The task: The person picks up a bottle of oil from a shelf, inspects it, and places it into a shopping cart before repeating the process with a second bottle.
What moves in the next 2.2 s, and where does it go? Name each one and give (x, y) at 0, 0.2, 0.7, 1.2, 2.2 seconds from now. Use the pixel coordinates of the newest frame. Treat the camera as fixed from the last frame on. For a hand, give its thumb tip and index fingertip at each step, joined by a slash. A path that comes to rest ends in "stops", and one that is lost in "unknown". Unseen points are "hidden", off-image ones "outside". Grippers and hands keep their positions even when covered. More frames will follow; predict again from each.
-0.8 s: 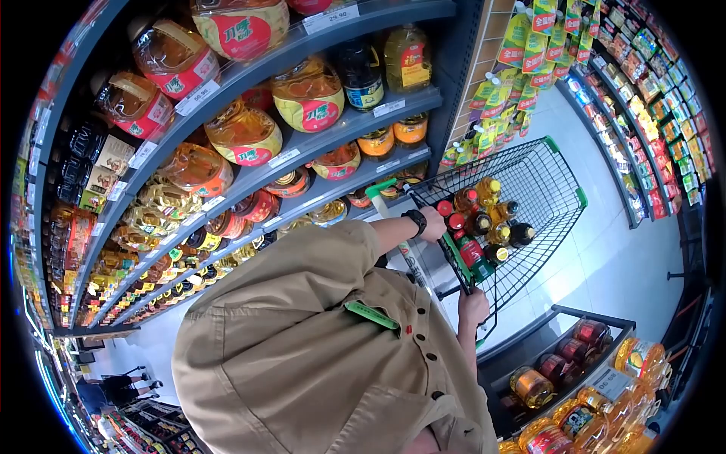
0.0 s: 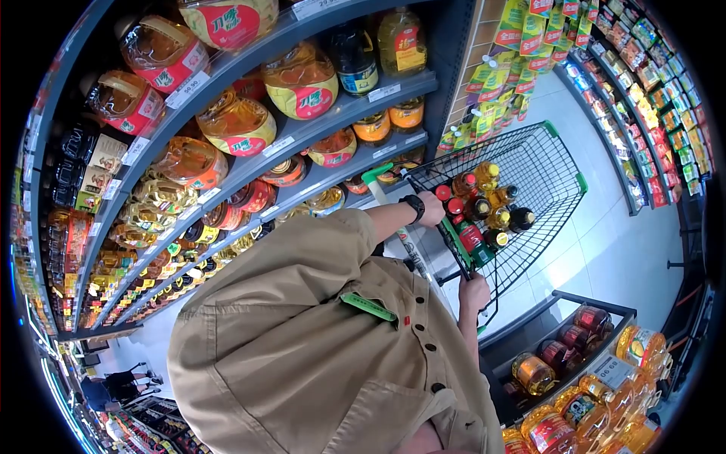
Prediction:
wire shopping cart with green trim: (497, 211) (496, 210) (488, 200) (478, 197) (488, 187)
left hand: (432, 223)/(429, 217) (432, 224)/(430, 218) (434, 222)/(433, 218) (427, 226)/(428, 222) (412, 222)/(420, 214)

